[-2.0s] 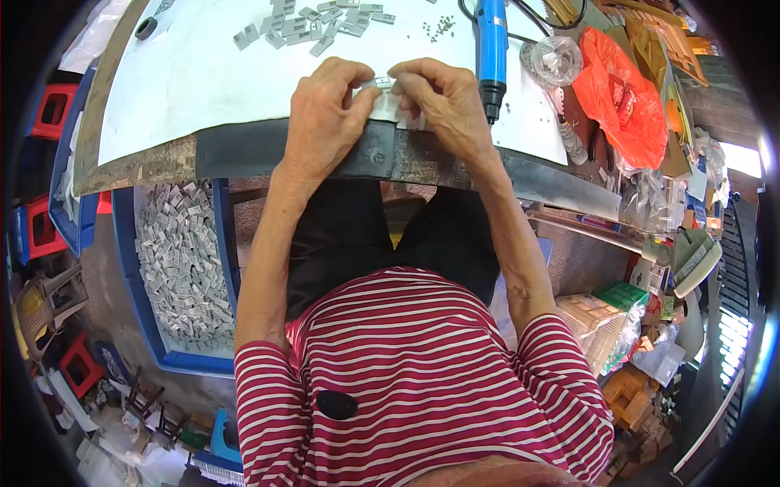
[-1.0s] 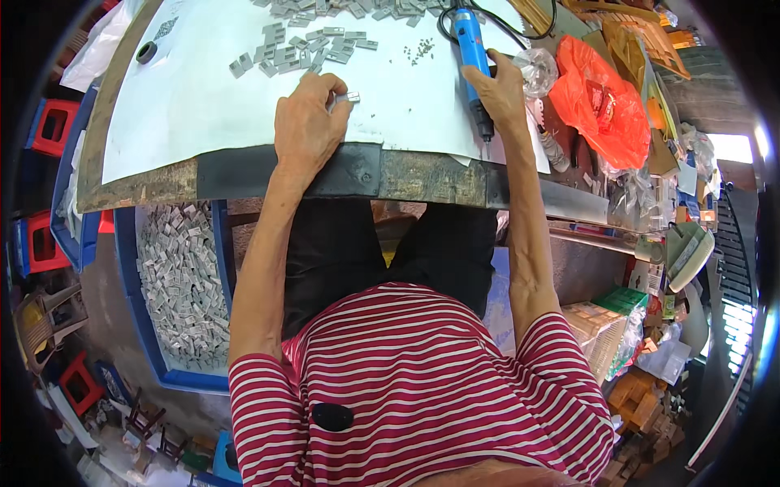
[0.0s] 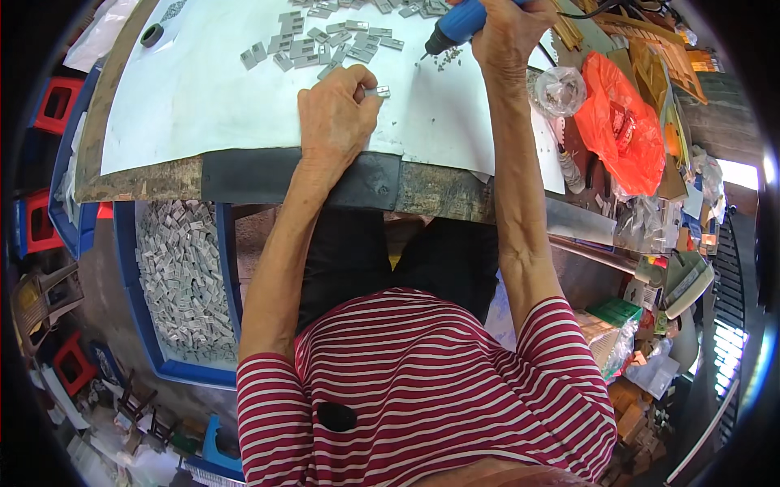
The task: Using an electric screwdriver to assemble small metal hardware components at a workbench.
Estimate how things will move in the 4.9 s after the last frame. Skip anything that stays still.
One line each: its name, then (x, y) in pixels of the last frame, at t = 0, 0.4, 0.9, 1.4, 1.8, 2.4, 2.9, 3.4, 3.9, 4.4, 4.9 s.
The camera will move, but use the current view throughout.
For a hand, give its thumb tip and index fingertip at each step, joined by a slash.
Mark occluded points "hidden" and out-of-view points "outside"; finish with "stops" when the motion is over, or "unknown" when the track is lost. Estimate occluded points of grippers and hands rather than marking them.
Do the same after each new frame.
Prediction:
blue electric screwdriver: (478, 15) (496, 16) (540, 38) (539, 44) (545, 51) (556, 54) (542, 44) (543, 47) (540, 43) (494, 21) (465, 18)
left hand: (375, 98)/(370, 87) (374, 99)/(372, 86) (404, 100)/(387, 84) (394, 95)/(385, 88) (398, 100)/(390, 92) (405, 98)/(398, 91) (405, 104)/(399, 96) (405, 107)/(399, 94) (390, 103)/(392, 86) (373, 97)/(375, 79) (378, 93)/(372, 84)
right hand: outside outside outside (533, 3)/outside (538, 10)/outside (548, 1)/outside outside outside outside outside outside

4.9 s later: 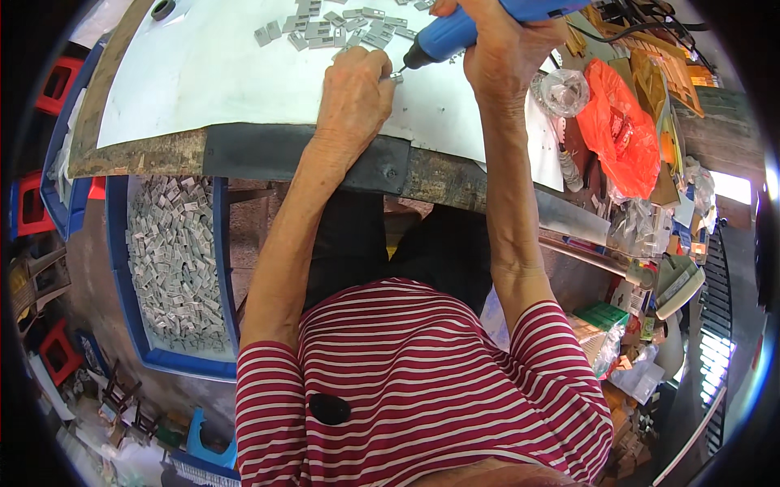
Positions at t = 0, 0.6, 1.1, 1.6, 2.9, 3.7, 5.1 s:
blue electric screwdriver: (490, 12) (483, 13) (481, 14) (477, 14) (468, 21) (503, 31) (533, 42)
right hand: outside outside outside outside outside outside (518, 3)/outside

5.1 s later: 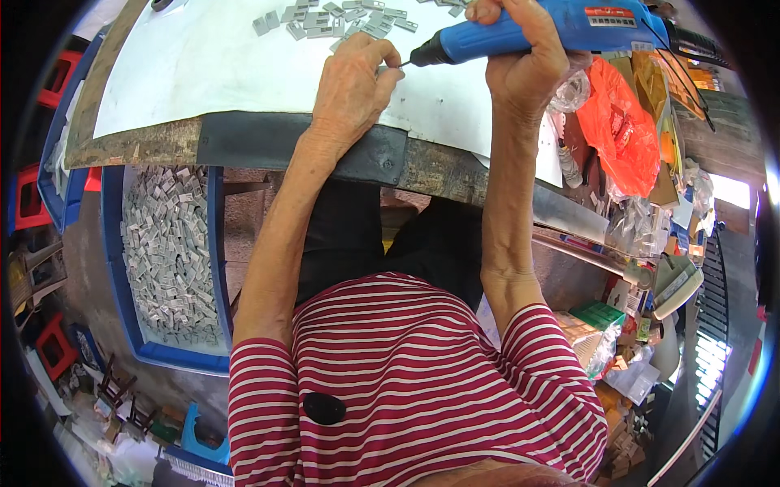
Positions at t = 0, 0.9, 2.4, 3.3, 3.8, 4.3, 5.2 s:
blue electric screwdriver: (534, 32) (533, 31) (464, 9) (447, 11) (402, 23) (407, 23) (430, 17)
right hand: outside outside outside outside (366, 8)/outside (361, 17)/outside (382, 3)/outside

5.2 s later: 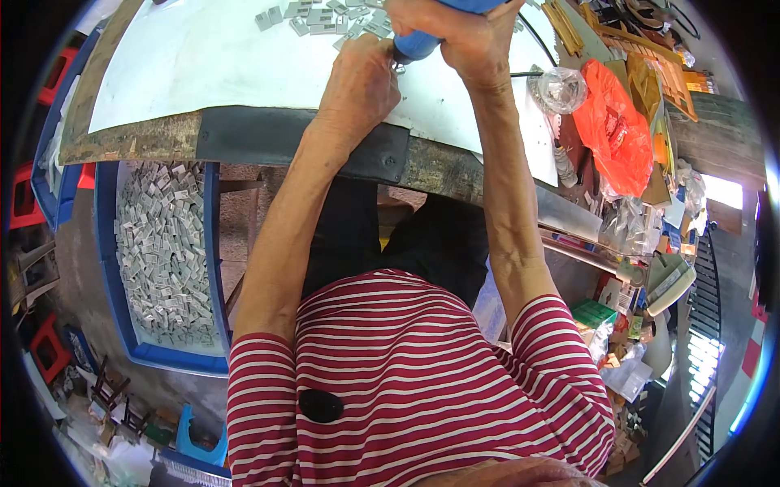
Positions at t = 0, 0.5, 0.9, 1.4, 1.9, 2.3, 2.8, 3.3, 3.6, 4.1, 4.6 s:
blue electric screwdriver: (441, 17) (444, 13) (447, 15) (447, 15) (457, 14) (494, 27) (562, 58) (550, 83) (542, 79) (556, 88) (551, 78)
left hand: (388, 63)/(391, 55) (386, 70)/(390, 60) (389, 68)/(389, 65) (388, 67)/(387, 65) (387, 68)/(384, 66) (389, 75)/(383, 68) (387, 72)/(382, 67) (388, 70)/(382, 59) (390, 71)/(386, 60) (394, 63)/(388, 53) (175, 160)/(168, 151)
right hand: (396, 1)/outside outside outside outside outside (412, 26)/outside (509, 24)/(531, 7) (508, 53)/(533, 35) (510, 58)/(534, 38) (523, 59)/(528, 46) (548, 54)/(553, 40)

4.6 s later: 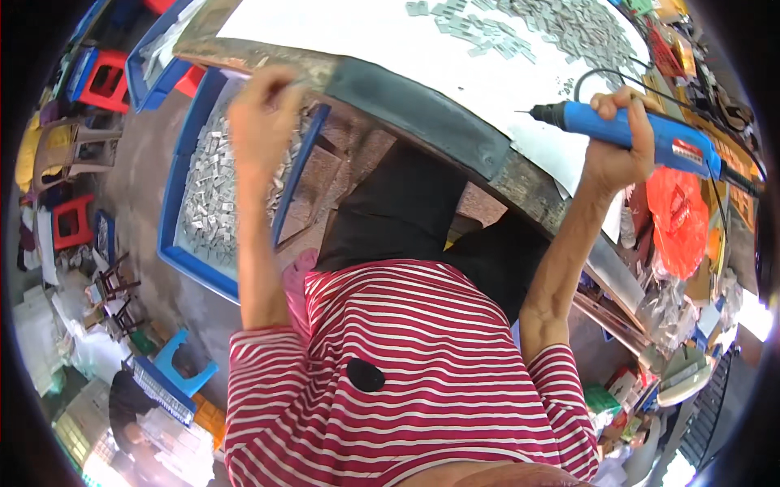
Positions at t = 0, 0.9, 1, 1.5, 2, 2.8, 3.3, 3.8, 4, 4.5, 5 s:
blue electric screwdriver: (634, 130) (650, 150) (653, 157) (648, 159) (651, 161) (650, 156) (652, 147) (653, 147) (651, 144) (650, 142) (659, 144)
left hand: (302, 87)/(297, 78) (515, 118)/(505, 99) (517, 119)/(508, 105) (513, 121)/(507, 115) (512, 122)/(508, 117) (510, 124)/(513, 120) (513, 128)/(515, 121) (513, 128)/(513, 124) (512, 129)/(512, 125) (511, 131)/(513, 125) (515, 132)/(514, 115)
right hand: (635, 109)/(641, 99) (673, 140)/(668, 125) (675, 147)/(671, 133) (669, 147)/(667, 134) (668, 147)/(669, 132) (668, 142)/(665, 120) (671, 141)/(680, 122) (676, 144)/(683, 123) (671, 138)/(679, 116) (670, 146)/(672, 124) (660, 116)/(663, 100)

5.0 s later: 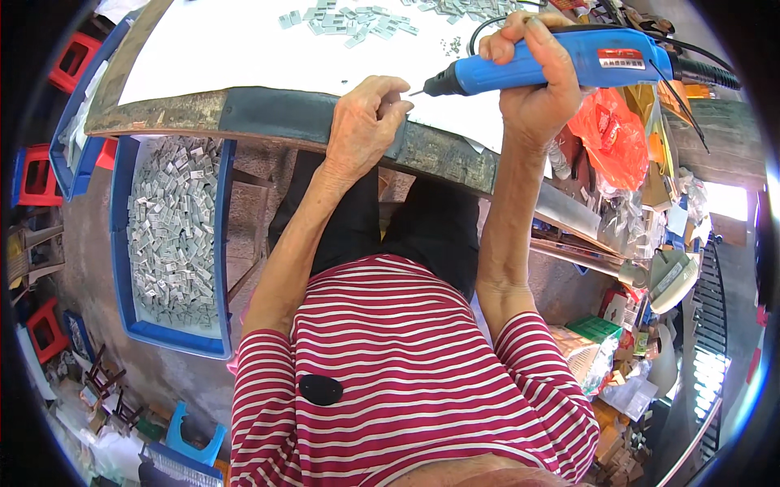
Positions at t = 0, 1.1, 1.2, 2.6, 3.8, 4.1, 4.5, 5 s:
blue electric screwdriver: (548, 62) (541, 55) (546, 53) (539, 38) (481, 5) stops
left hand: (407, 106)/(403, 90) (406, 108)/(397, 92) (406, 107)/(397, 91) (397, 75)/(400, 61) stops
right hand: (540, 35)/(539, 19) (537, 25)/(533, 15) (543, 29)/(539, 14) (524, 14)/(529, 6) outside outside outside outside

